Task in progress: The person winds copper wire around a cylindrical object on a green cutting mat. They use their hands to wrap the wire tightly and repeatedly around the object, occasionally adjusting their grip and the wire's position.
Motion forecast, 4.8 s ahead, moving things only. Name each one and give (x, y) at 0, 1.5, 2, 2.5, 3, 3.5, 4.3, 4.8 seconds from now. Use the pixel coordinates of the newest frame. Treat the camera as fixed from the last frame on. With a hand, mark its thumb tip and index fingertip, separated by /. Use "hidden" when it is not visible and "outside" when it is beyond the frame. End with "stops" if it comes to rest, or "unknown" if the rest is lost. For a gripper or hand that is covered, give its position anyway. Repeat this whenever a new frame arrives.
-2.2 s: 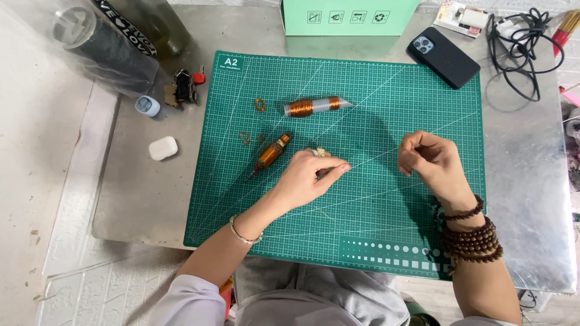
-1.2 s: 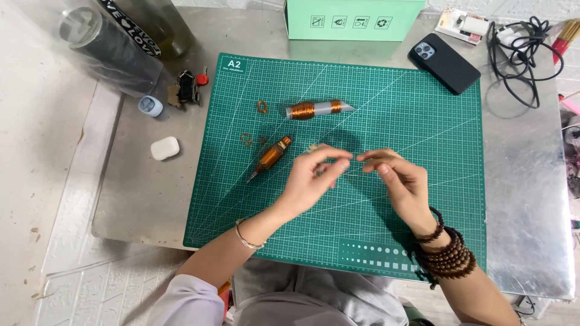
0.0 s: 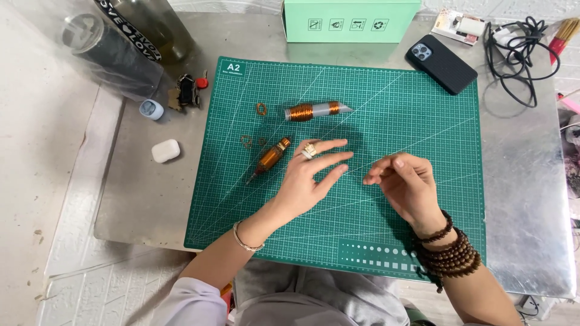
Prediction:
thin copper wire strand with small coil: (372, 175) (356, 184) (361, 184) (345, 175) (344, 177) (356, 180) (358, 183) (363, 184)
left hand: (345, 166)/(352, 157) (353, 183)/(357, 196) (353, 195)/(363, 197) (331, 165)/(342, 155) (341, 167)/(344, 155) (346, 179)/(359, 173) (348, 184)/(358, 184) (350, 193)/(357, 193)
right hand: (394, 159)/(379, 166) (357, 181)/(345, 187) (362, 182)/(354, 173) (356, 184)/(349, 183) (349, 190)/(338, 187) (357, 189)/(350, 188) (363, 186)/(359, 186) (369, 179)/(362, 178)

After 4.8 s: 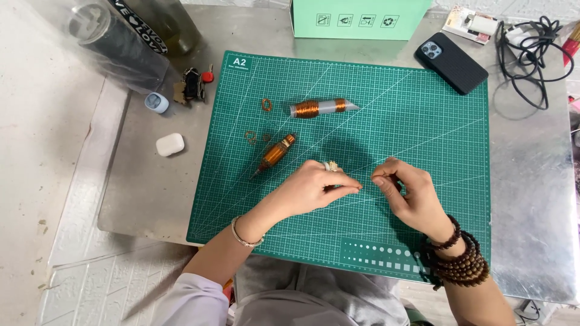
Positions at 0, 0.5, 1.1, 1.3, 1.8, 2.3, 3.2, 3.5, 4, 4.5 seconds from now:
left hand: (355, 191)/(362, 191) (359, 191)/(368, 187) (359, 189)/(367, 188) (360, 193)/(368, 191) (358, 184)/(366, 184) (357, 179)/(364, 185) (357, 178)/(363, 186) (357, 177)/(362, 179) (355, 181)/(358, 182) (354, 180)/(358, 177)
right hand: (375, 178)/(367, 177) (373, 182)/(364, 172) (374, 179)/(358, 172) (369, 181)/(357, 178) (368, 179)/(364, 181) (367, 176)/(361, 179) (369, 180)/(362, 189) (369, 175)/(362, 183) stops

